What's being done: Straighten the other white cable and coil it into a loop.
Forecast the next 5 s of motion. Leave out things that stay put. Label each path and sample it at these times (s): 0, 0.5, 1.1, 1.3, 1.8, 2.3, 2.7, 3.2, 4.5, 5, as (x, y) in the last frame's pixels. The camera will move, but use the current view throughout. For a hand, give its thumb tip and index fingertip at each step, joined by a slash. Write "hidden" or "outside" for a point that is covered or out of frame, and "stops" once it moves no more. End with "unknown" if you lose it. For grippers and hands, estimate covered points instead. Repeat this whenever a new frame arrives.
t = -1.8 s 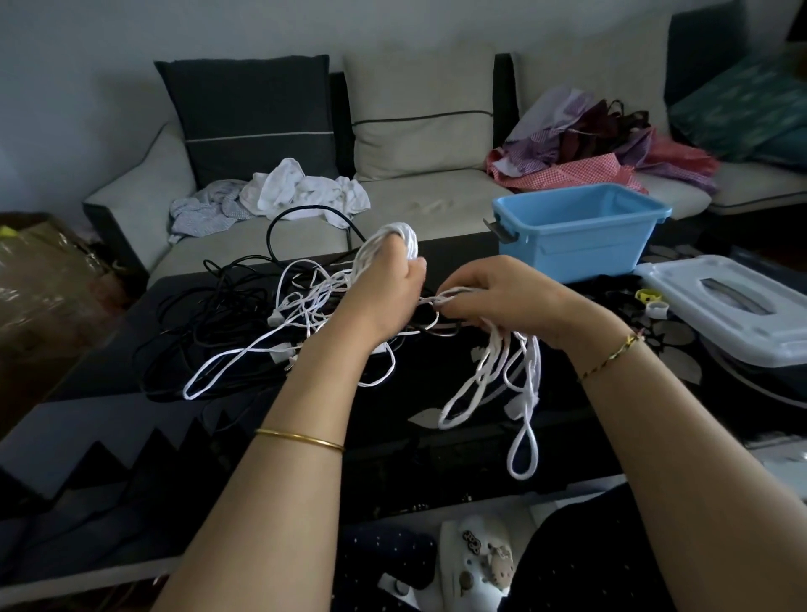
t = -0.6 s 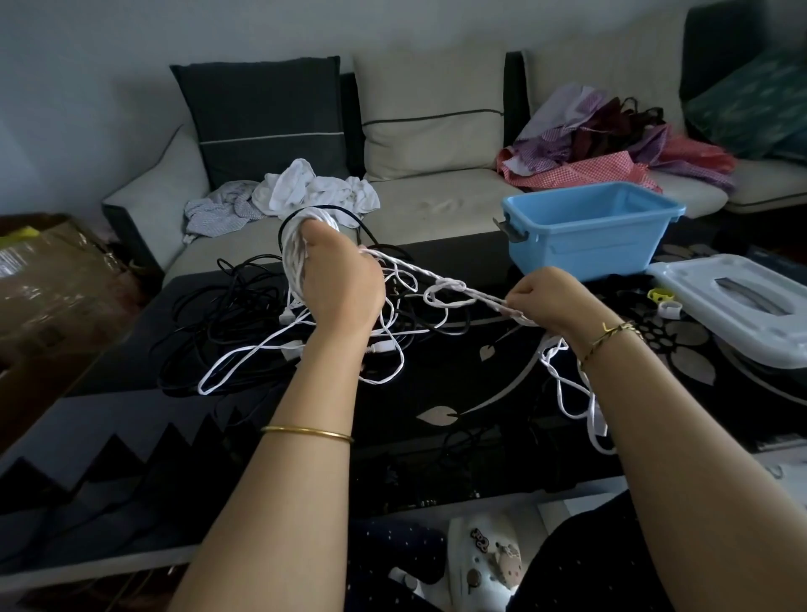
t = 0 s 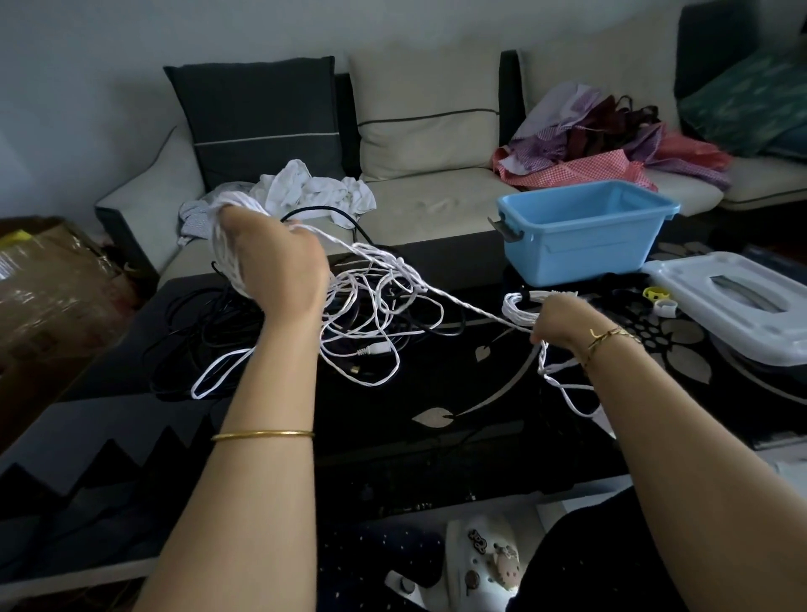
long white extension cable: (232, 227) (299, 259) (395, 323) (364, 311) (361, 296) (380, 330) (389, 302) (332, 290) (389, 287) (393, 293)
left hand: (273, 226)/(238, 206) (349, 257)/(334, 242) (439, 269)/(433, 303) (385, 284)/(384, 285) (381, 264)/(381, 267) (445, 273)/(432, 304) (401, 240)/(399, 275) (305, 235)/(323, 253) (387, 218)/(393, 260) (396, 231)/(398, 267)
right hand: (535, 332)/(542, 327) (444, 297)/(436, 327) (503, 261)/(523, 281) (534, 263)/(543, 277) (518, 301)/(518, 309) (451, 267)/(452, 268) (479, 243)/(477, 267) (501, 262)/(508, 279) (455, 242)/(469, 288) (474, 242)/(473, 256)

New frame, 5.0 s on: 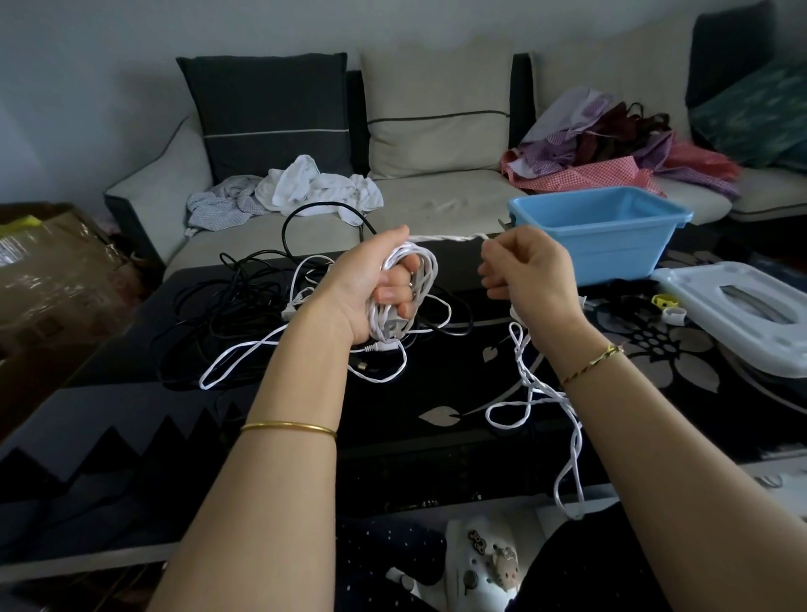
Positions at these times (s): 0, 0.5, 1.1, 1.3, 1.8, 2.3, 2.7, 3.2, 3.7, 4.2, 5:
long white extension cable: (406, 290) (399, 269) (383, 260) (427, 258) (396, 289) (390, 300) (404, 303) (419, 290) (372, 257) (356, 250) (389, 214)
left hand: (411, 228)/(413, 264) (374, 211)/(405, 219) (385, 225)/(391, 241) (440, 268)/(434, 279) (419, 252)/(424, 276) (406, 257)/(414, 278) (410, 287)/(410, 296) (437, 229)/(438, 253) (328, 217)/(366, 202) (307, 224)/(331, 218) (420, 214)/(410, 229)
right hand: (488, 242)/(488, 257) (438, 280)/(431, 311) (436, 335)/(447, 345) (461, 299)/(458, 302) (481, 275)/(480, 283) (496, 348)/(488, 315) (412, 286)/(410, 321) (477, 259)/(477, 270) (447, 277)/(446, 307) (448, 272)/(455, 288) (454, 304)/(430, 301)

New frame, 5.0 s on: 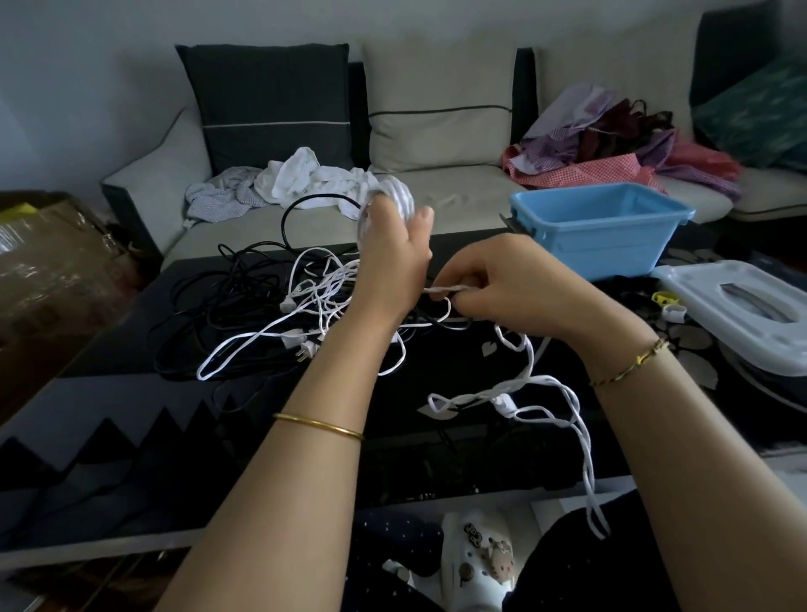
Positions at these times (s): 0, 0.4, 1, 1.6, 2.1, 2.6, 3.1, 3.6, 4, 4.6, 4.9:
long white extension cable: (391, 204) (428, 257) (425, 276) (422, 270) (420, 249) (380, 212) (374, 259) (398, 273) (415, 284) (408, 327) (418, 305)
left hand: (422, 204)/(412, 219) (478, 272)/(442, 280) (436, 222)/(454, 257) (417, 202)/(447, 224) (405, 197)/(418, 210) (406, 210)/(402, 221) (390, 273)/(379, 269) (416, 273)/(400, 292) (431, 281)/(422, 306) (462, 281)/(453, 318) (446, 242)/(455, 290)
right hand: (455, 296)/(430, 293) (506, 246)/(515, 236) (528, 272)/(497, 254) (460, 270)/(454, 296) (437, 334)/(429, 340) (460, 314)/(449, 320) (561, 224)/(539, 223) (552, 296)/(544, 304) (497, 285)/(462, 286) (532, 233)/(545, 221) (506, 243)/(505, 262)

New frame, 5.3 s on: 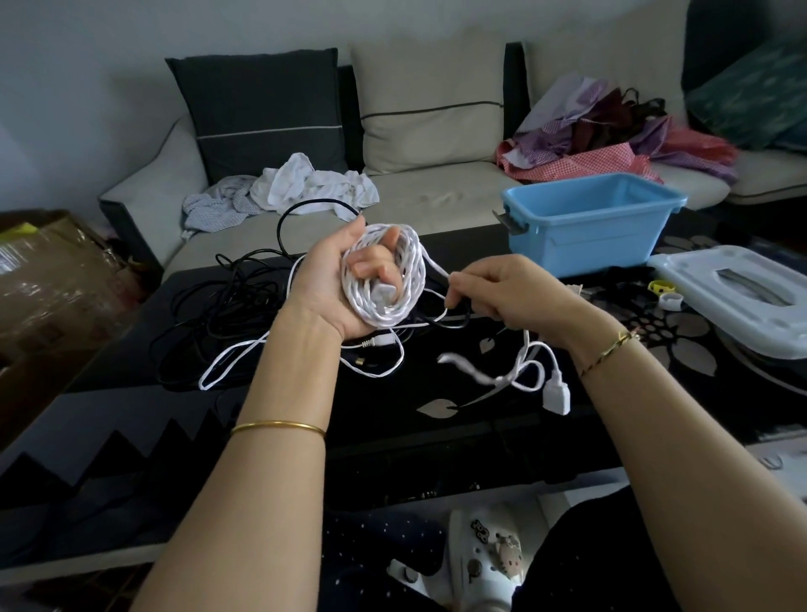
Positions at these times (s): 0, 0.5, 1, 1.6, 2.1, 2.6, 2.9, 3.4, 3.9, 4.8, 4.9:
long white extension cable: (385, 278) (396, 266) (424, 253) (394, 269) (369, 276) (402, 295) (408, 330) (412, 295) (389, 274) (380, 256) (374, 259)
left hand: (369, 215)/(397, 232) (372, 215)/(386, 231) (455, 274)/(436, 274) (410, 289)/(401, 288) (356, 282)/(353, 271) (400, 296)/(406, 303) (447, 296)/(448, 311) (410, 230)/(424, 261) (370, 227)/(388, 236) (342, 215)/(368, 217) (330, 225)/(357, 221)
right hand: (448, 274)/(449, 305) (440, 339)/(432, 346) (461, 297)/(458, 299) (518, 280)/(488, 284) (546, 337)/(548, 338) (437, 300)/(437, 310) (472, 272)/(484, 276) (479, 275)/(494, 263) (497, 281)/(505, 292) (461, 287)/(478, 291) (449, 287)/(472, 291)

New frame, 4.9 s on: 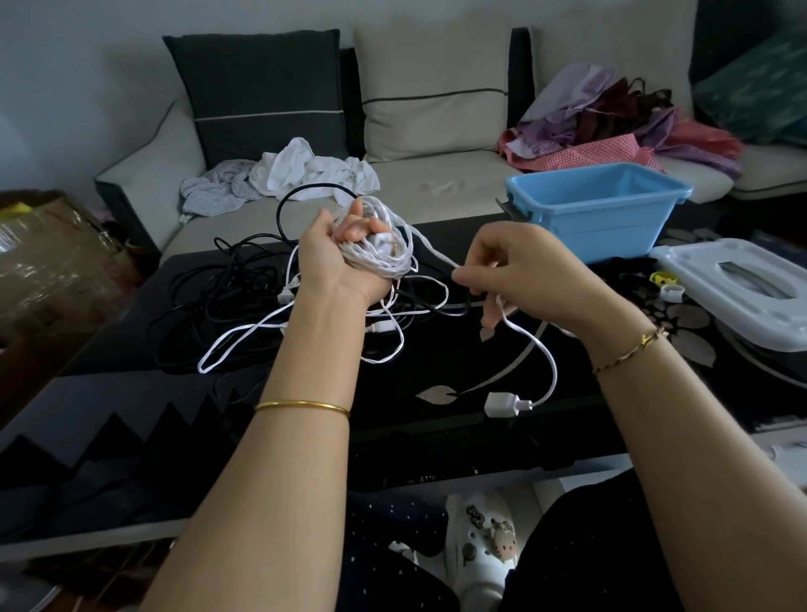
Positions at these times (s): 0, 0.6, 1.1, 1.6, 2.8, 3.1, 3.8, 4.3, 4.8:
long white extension cable: (377, 242) (385, 241) (376, 245) (381, 214) (422, 306) (417, 306) (427, 298) (406, 264) (391, 264)
left hand: (332, 207)/(360, 203) (342, 198)/(374, 199) (323, 201)/(359, 206) (402, 179)/(387, 199) (464, 269)/(454, 303) (465, 262)/(456, 299) (459, 235)/(465, 288) (385, 197)/(421, 222) (368, 194)/(380, 227)
right hand: (453, 271)/(476, 277) (499, 244)/(482, 260) (441, 293)/(445, 297) (458, 314)/(444, 311) (515, 268)/(495, 271) (449, 286)/(460, 281) (500, 240)/(499, 264) (453, 256)/(452, 297) (412, 321)/(426, 338)

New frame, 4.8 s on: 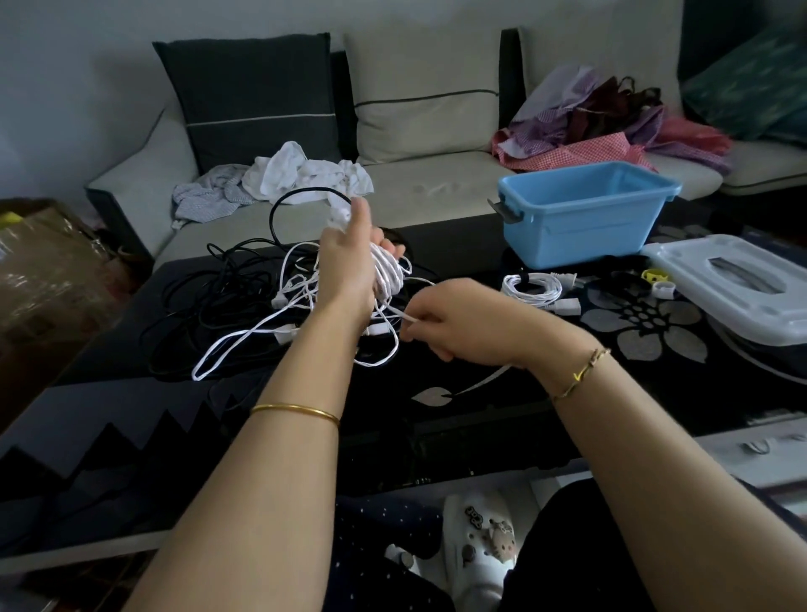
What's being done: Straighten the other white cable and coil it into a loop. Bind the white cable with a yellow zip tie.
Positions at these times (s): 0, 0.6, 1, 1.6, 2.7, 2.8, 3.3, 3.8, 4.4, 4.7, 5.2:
long white extension cable: (382, 268) (454, 306) (460, 340) (535, 327) (561, 300) (561, 300) (556, 299) (481, 305) (489, 303) (498, 303) (503, 305)
yellow zip tie: (654, 275) (654, 275) (654, 275) (654, 275) hidden hidden (655, 226) (565, 293) (594, 302) (603, 287) (610, 285)
left hand: (358, 198)/(371, 230) (458, 215)/(482, 286) (470, 261)/(477, 310) (552, 302)/(556, 312) (556, 259)/(547, 272) (556, 259)/(548, 271) (549, 256)/(540, 270) (461, 255)/(460, 273) (472, 257)/(474, 283) (480, 258)/(484, 285) (488, 260)/(493, 289)
right hand: (404, 324)/(419, 341) (459, 270)/(469, 260) (464, 284)/(468, 302) (547, 279)/(559, 294) (665, 266)/(662, 253) (662, 276)/(666, 264) (665, 226)/(655, 226) (570, 281)/(565, 285) (607, 299)/(600, 298) (627, 285)/(618, 283) (631, 287)/(619, 289)

